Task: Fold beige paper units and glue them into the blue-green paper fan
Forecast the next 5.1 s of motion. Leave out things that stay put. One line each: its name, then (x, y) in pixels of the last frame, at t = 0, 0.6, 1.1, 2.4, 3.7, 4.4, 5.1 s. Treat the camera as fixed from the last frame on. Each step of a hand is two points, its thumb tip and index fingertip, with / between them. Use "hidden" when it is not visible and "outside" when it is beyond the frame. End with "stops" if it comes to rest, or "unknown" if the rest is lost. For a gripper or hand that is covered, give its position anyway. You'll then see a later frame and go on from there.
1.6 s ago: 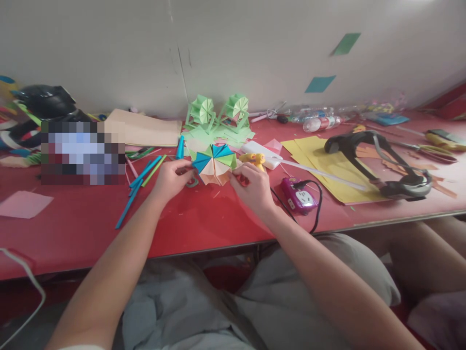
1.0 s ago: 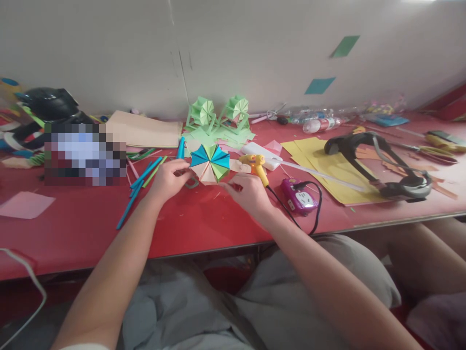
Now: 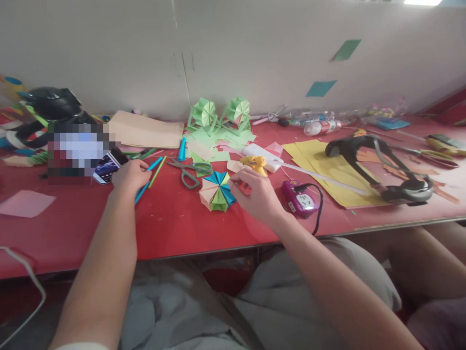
blue, green and beige paper fan: (217, 192) (217, 192) (217, 192) (217, 192) (215, 184) (210, 184) (212, 187)
blue paper tube: (151, 168) (203, 170) (212, 175) (232, 171) (232, 186) (219, 188) (219, 188)
left hand: (151, 175)/(148, 170) (206, 172)/(205, 169) (193, 169)/(195, 171) (209, 180)/(207, 177) (208, 170)/(207, 165) (211, 194)/(212, 192) (170, 167)/(166, 167)
right hand: (232, 183)/(230, 187) (228, 174)/(225, 174) (234, 168)/(234, 170) (239, 171)/(240, 167) (231, 181)/(236, 185) (213, 187)/(228, 193) (213, 187)/(221, 190)

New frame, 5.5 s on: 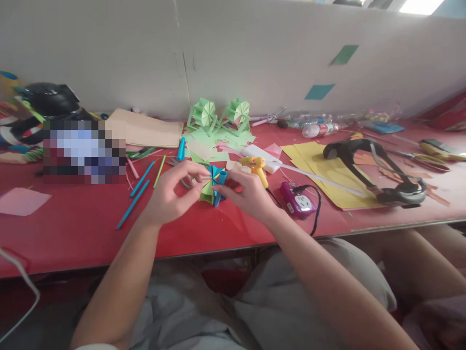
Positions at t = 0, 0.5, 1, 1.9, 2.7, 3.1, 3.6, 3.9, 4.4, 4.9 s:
green-handled scissors: (184, 170) (184, 172) (193, 173) (222, 177) (247, 176) (248, 173) (291, 149) (275, 177) (261, 202) (253, 200)
left hand: (200, 183)/(204, 175) (181, 179)/(176, 174) unknown
right hand: (213, 187)/(224, 191) (212, 189)/(220, 192) (213, 190)/(218, 191) (220, 195)/(220, 199) (218, 192)/(227, 193) (229, 188)/(238, 195) (296, 161)/(276, 162) (270, 194)/(275, 189) (258, 217)/(271, 207) (249, 214)/(262, 203)

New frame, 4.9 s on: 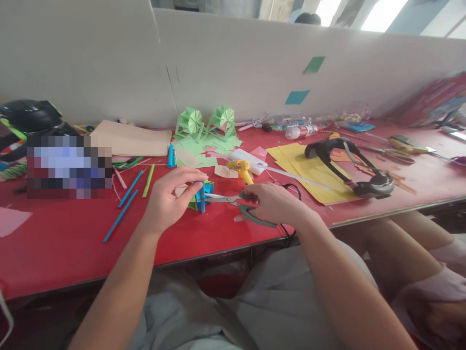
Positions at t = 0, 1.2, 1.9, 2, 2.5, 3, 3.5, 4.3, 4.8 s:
blue paper tube: (202, 197) (198, 231) (198, 231) (198, 231) (199, 228) (146, 185) (151, 161) (164, 159) (198, 171)
short blue paper tube offcut: hidden hidden (157, 155) (160, 150) (156, 184) (156, 184) (156, 184) (156, 184) hidden
green-handled scissors: (239, 202) (240, 200) (236, 189) (237, 189) (235, 190) (228, 186) (228, 183) (191, 158) (190, 157)
left hand: (202, 183)/(208, 181) (201, 183)/(207, 181) (153, 149)/(152, 143) (155, 143)/(150, 134) (205, 230)/(192, 235) (152, 187)/(150, 187) (159, 164)/(156, 164) (168, 166)/(174, 164) (197, 173)/(198, 172)
right hand: (237, 215)/(249, 205) (243, 205)/(252, 203) (234, 195)/(250, 197) (234, 194)/(250, 196) (230, 196)/(248, 201) (232, 192)/(240, 200) (229, 186)/(237, 194) (184, 151)/(181, 147) (205, 170)/(208, 172)

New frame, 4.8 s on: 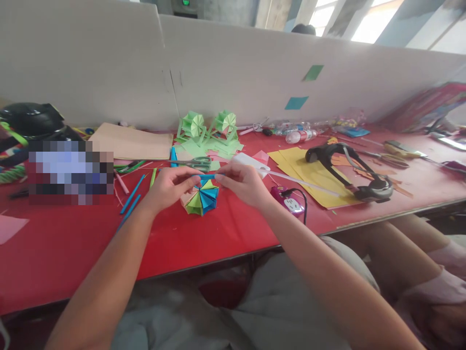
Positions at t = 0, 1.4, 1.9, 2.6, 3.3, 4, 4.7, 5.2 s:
blue, green and beige paper fan: (200, 196) (205, 187) (204, 188) (205, 186) (205, 186) stops
blue paper tube: (206, 177) (221, 184) (226, 189) (224, 188) (218, 191) (217, 187) stops
left hand: (204, 179)/(204, 177) (203, 186)/(195, 169) stops
right hand: (213, 176)/(215, 178) (220, 185)/(221, 183) (216, 188)/(216, 190) (216, 188)/(213, 190) (212, 191)/(209, 192) (213, 190)/(207, 186) (216, 187)/(208, 183) (216, 187)/(209, 184)

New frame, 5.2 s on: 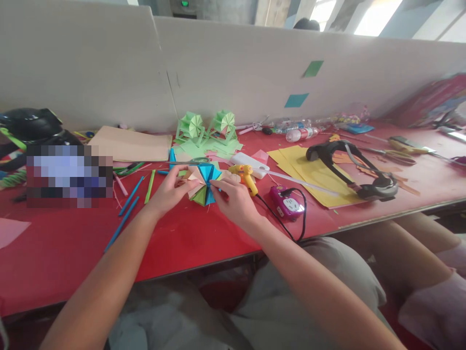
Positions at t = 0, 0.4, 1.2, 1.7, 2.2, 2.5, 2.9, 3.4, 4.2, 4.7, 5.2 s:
left hand: (200, 179)/(193, 170) (203, 183)/(194, 168) (203, 180)/(194, 169) (203, 179)/(192, 168) (200, 177)/(192, 169) (191, 172)/(184, 165) (192, 172)/(189, 167) (191, 172)/(188, 168) (195, 175)/(189, 170) (204, 181)/(198, 173) (204, 179)/(196, 172)
right hand: (213, 187)/(206, 184) (216, 185)/(211, 184) (215, 188)/(208, 187) (214, 188)/(210, 186) (211, 190)/(210, 184) (241, 197)/(251, 202) (244, 187)/(255, 182) (241, 185)/(245, 181) (243, 198)/(250, 199) (213, 193)/(213, 184) (218, 187)/(218, 188)

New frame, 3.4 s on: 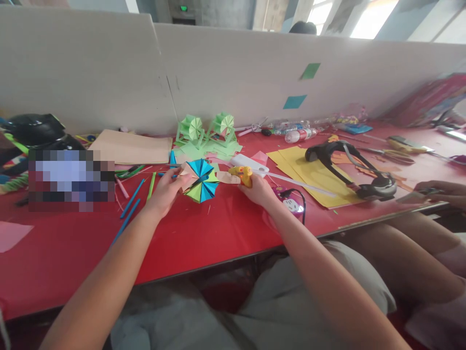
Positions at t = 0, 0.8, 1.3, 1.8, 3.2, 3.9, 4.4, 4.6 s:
blue, green and beige paper fan: (199, 180) (201, 180) (205, 188) (207, 188) (202, 184) (202, 184) (205, 187) (205, 183)
left hand: (191, 174)/(188, 170) (195, 177)/(189, 172) (204, 183)/(198, 174) (203, 181)/(196, 174) (198, 175)/(190, 168) (195, 170)/(192, 173) (208, 195)/(196, 171) (204, 187)/(195, 171)
right hand: (241, 186)/(245, 182) (243, 199)/(250, 200) (213, 195)/(213, 185) (218, 188)/(218, 189) (216, 195)/(212, 193) stops

